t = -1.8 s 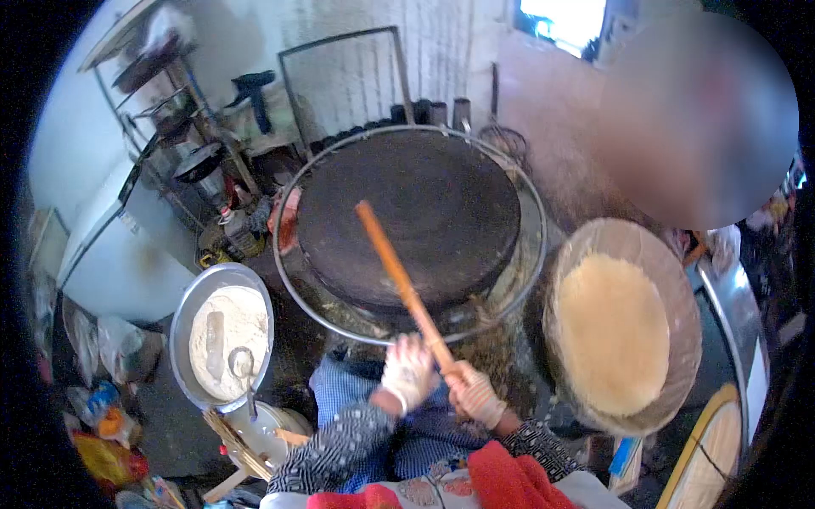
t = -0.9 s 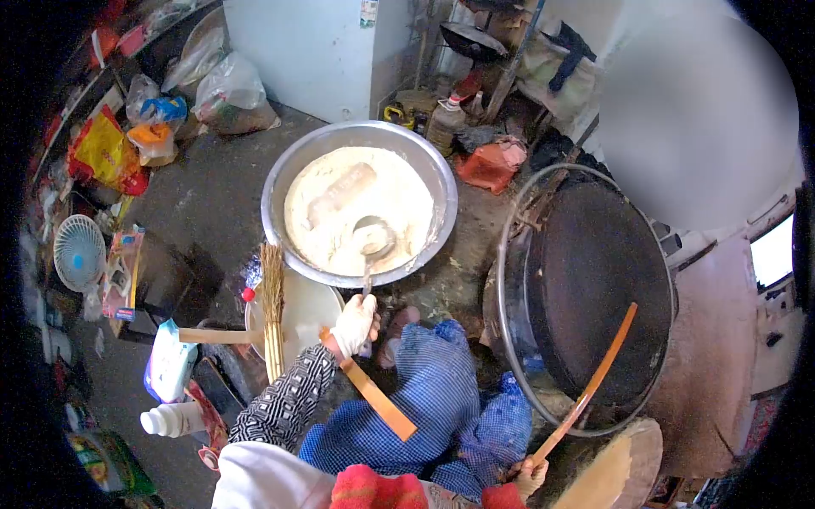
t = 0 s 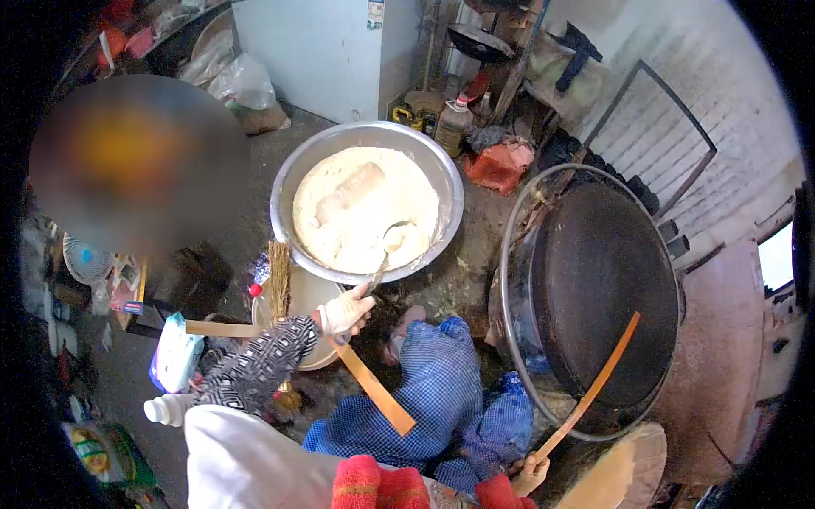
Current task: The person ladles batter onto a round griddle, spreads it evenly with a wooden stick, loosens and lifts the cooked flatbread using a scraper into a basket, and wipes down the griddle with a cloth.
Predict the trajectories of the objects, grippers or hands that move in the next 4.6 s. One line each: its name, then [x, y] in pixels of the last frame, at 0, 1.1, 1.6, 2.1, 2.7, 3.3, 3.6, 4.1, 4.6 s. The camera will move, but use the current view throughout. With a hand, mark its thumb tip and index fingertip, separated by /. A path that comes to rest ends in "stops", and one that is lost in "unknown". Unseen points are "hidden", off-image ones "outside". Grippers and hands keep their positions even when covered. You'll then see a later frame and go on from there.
long wooden spreading stick: [592, 393] [646, 376] [645, 401] [666, 409] [599, 405] [616, 395] [616, 372] [632, 376] [624, 369]
metal ladle with blue handle: [381, 270] [539, 286] [599, 368] [607, 296] [348, 268] [344, 283] stops
left hand: [373, 304]/[373, 287] [547, 373]/[540, 332] [555, 385]/[580, 381] [561, 372]/[577, 346] [343, 295]/[342, 269] [544, 453]/[554, 424] [537, 430]/[555, 401] [527, 428]/[547, 401] [525, 412]/[536, 391]
right hand: [535, 453]/[533, 458] [597, 421]/[600, 425] [595, 423]/[591, 428] [604, 438]/[604, 437] [580, 457]/[574, 461] [591, 442]/[587, 446] [597, 425]/[595, 426] [608, 428]/[605, 429] [605, 428]/[601, 434]

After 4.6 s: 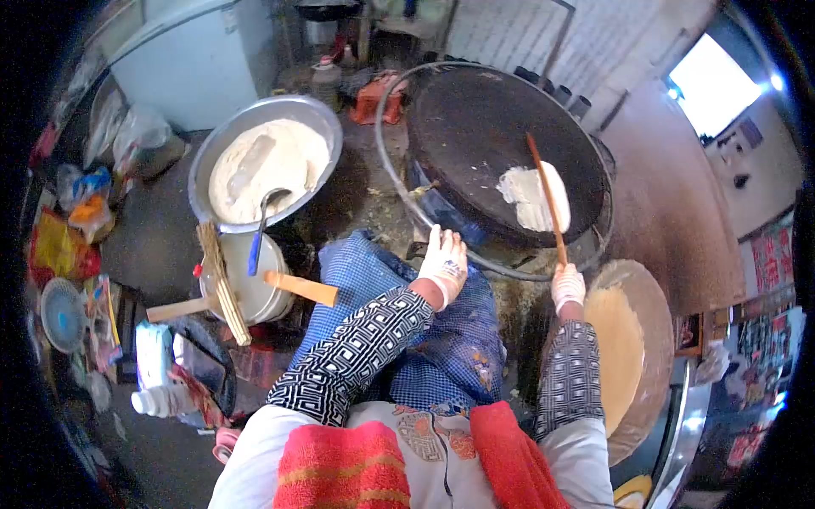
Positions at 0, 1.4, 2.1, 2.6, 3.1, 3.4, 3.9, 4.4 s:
long wooden spreading stick: [549, 201] [525, 207] [558, 210] [549, 200] [545, 197] [538, 202] [560, 202] [550, 216]
left hand: [458, 262]/[461, 241] [422, 225]/[420, 206] [451, 260]/[452, 246] [437, 246]/[437, 227] [423, 228]/[421, 211] [446, 231]/[441, 224] [441, 250]/[442, 223] [436, 239]/[431, 213]
right hand: [561, 263]/[563, 273] [553, 268]/[558, 274] [567, 269]/[570, 272] [567, 253]/[572, 259] [573, 252]/[574, 255] [563, 259]/[567, 264] [568, 259]/[572, 267] [565, 267]/[569, 275]

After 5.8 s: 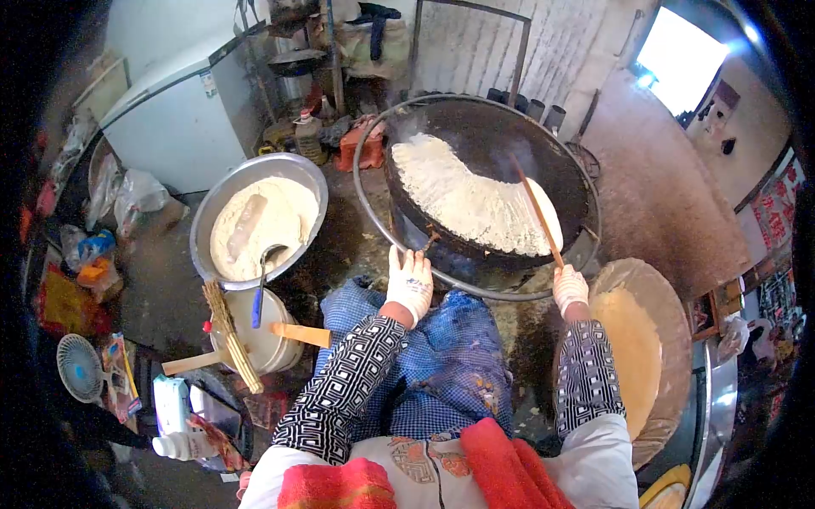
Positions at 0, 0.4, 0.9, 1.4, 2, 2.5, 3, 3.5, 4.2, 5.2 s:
long wooden spreading stick: [539, 214] [519, 206] [536, 213] [514, 215] [527, 215] [550, 223] [521, 228] [545, 221] [539, 217] [523, 214]
round black griddle with metal ring: [486, 178] [472, 182] [475, 184] [488, 182] [502, 186] [513, 184] [515, 185] [505, 183] [492, 190] [479, 186]
left hand: [426, 278]/[422, 259] [409, 270]/[412, 250] [439, 291]/[442, 271] [426, 280]/[421, 259] [427, 282]/[421, 259] [445, 301]/[441, 273] [418, 280]/[409, 254] [447, 302]/[443, 271] [420, 278]/[414, 254] [429, 287]/[430, 277]

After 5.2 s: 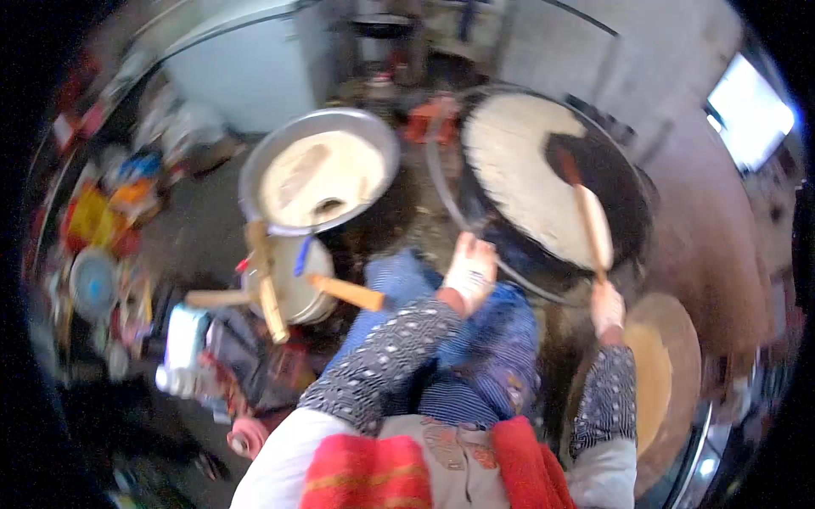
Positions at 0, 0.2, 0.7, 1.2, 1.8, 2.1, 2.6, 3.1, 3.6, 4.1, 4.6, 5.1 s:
long wooden spreading stick: [587, 219] [599, 225] [586, 231] [606, 226] [600, 233] [601, 223] [578, 226] [590, 218] [601, 229] [579, 231] [601, 234] [578, 229]
round black griddle with metal ring: [555, 178] [569, 181] [578, 184] [584, 178] [569, 174] [566, 174] [556, 171] [548, 173] [552, 175] [561, 185] [548, 179] [546, 177]
left hand: [486, 267]/[489, 258] [484, 266]/[486, 246] [461, 246]/[461, 216] [501, 284]/[505, 253] [478, 258]/[479, 235] [471, 248]/[471, 225] [499, 263]/[496, 246] [493, 270]/[496, 251] [478, 249]/[476, 230] [463, 227]/[463, 211] [500, 279]/[504, 260] [482, 257]/[484, 241]
right hand: [596, 287]/[599, 291] [607, 285]/[609, 293] [601, 283]/[603, 290] [607, 279]/[610, 288] [603, 283]/[606, 292] [604, 272]/[608, 281] [594, 285]/[599, 293] [599, 278]/[604, 286] [604, 281]/[610, 288] [594, 295]/[601, 301] [604, 285]/[609, 292] [597, 287]/[603, 294]

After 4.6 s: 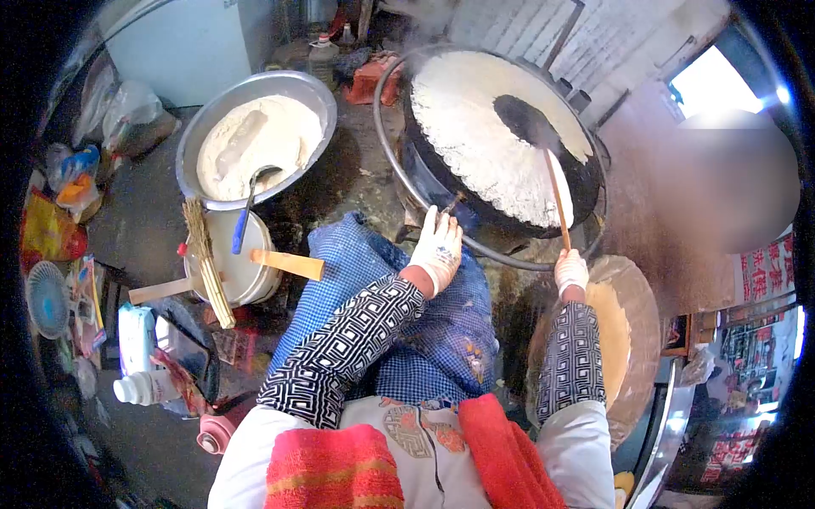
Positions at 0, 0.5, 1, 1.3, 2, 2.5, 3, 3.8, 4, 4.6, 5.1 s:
long wooden spreading stick: [558, 197] [533, 191] [558, 194] [558, 197] [548, 185] [562, 205] [526, 195] [560, 201] [530, 202] [533, 213] [539, 179]
round black griddle with metal ring: [504, 140] [502, 137] [509, 140] [511, 140] [513, 141] [519, 149] [528, 146] [542, 151] [548, 151] [540, 136] [527, 121]
left hand: [453, 246]/[456, 225] [433, 223]/[434, 205] [412, 203]/[412, 184] [409, 196]/[406, 180] [438, 227]/[440, 208] [419, 205]/[420, 187] [455, 241]/[458, 219] [420, 209]/[417, 180] [458, 240]/[459, 211] [453, 237]/[457, 217] [419, 208]/[418, 181]
right hand: [561, 249]/[567, 256] [555, 252]/[560, 259] [559, 248]/[565, 256] [561, 249]/[567, 256] [559, 252]/[566, 259] [564, 256]/[567, 263] [556, 257]/[558, 265] [563, 260]/[563, 267] [550, 280]/[553, 285] [553, 289]/[560, 292] [559, 246]/[565, 252]

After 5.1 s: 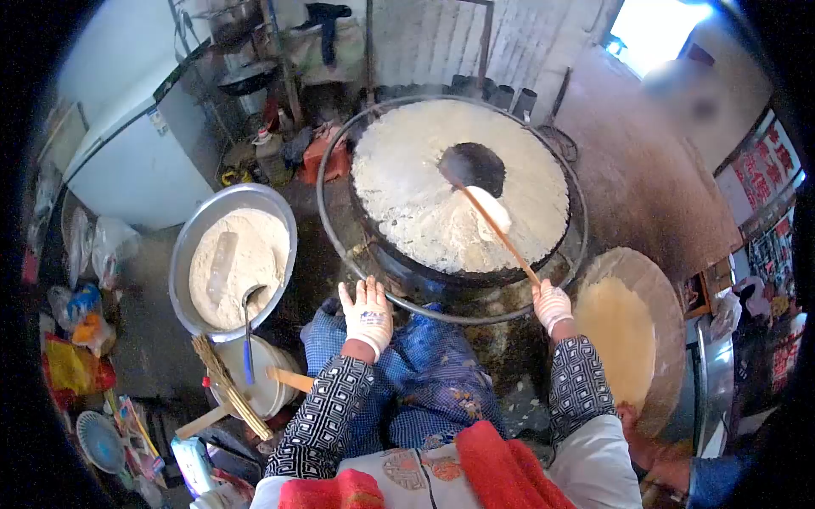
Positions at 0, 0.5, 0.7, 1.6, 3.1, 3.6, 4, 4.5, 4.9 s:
long wooden spreading stick: [494, 229] [465, 236] [494, 223] [497, 202] [489, 180] [492, 184] [528, 210] [505, 214] [517, 211]
round black griddle with metal ring: [460, 185] [457, 186] [458, 188] [465, 172] [447, 148] [459, 152] [483, 172] [481, 179] [475, 185]
left hand: [384, 309]/[376, 284] [384, 295]/[378, 272] [426, 333]/[420, 306] [341, 275]/[337, 250] [391, 300]/[384, 267] [353, 276]/[345, 250] [374, 289]/[366, 265] [406, 316]/[397, 291] [368, 292]/[359, 265]
right hand: [532, 289]/[540, 291] [522, 294]/[531, 296] [532, 284]/[541, 287] [529, 264]/[534, 269] [525, 238]/[535, 245] [540, 240]/[547, 247] [564, 271]/[571, 275] [550, 266]/[558, 270] [551, 268]/[558, 271]

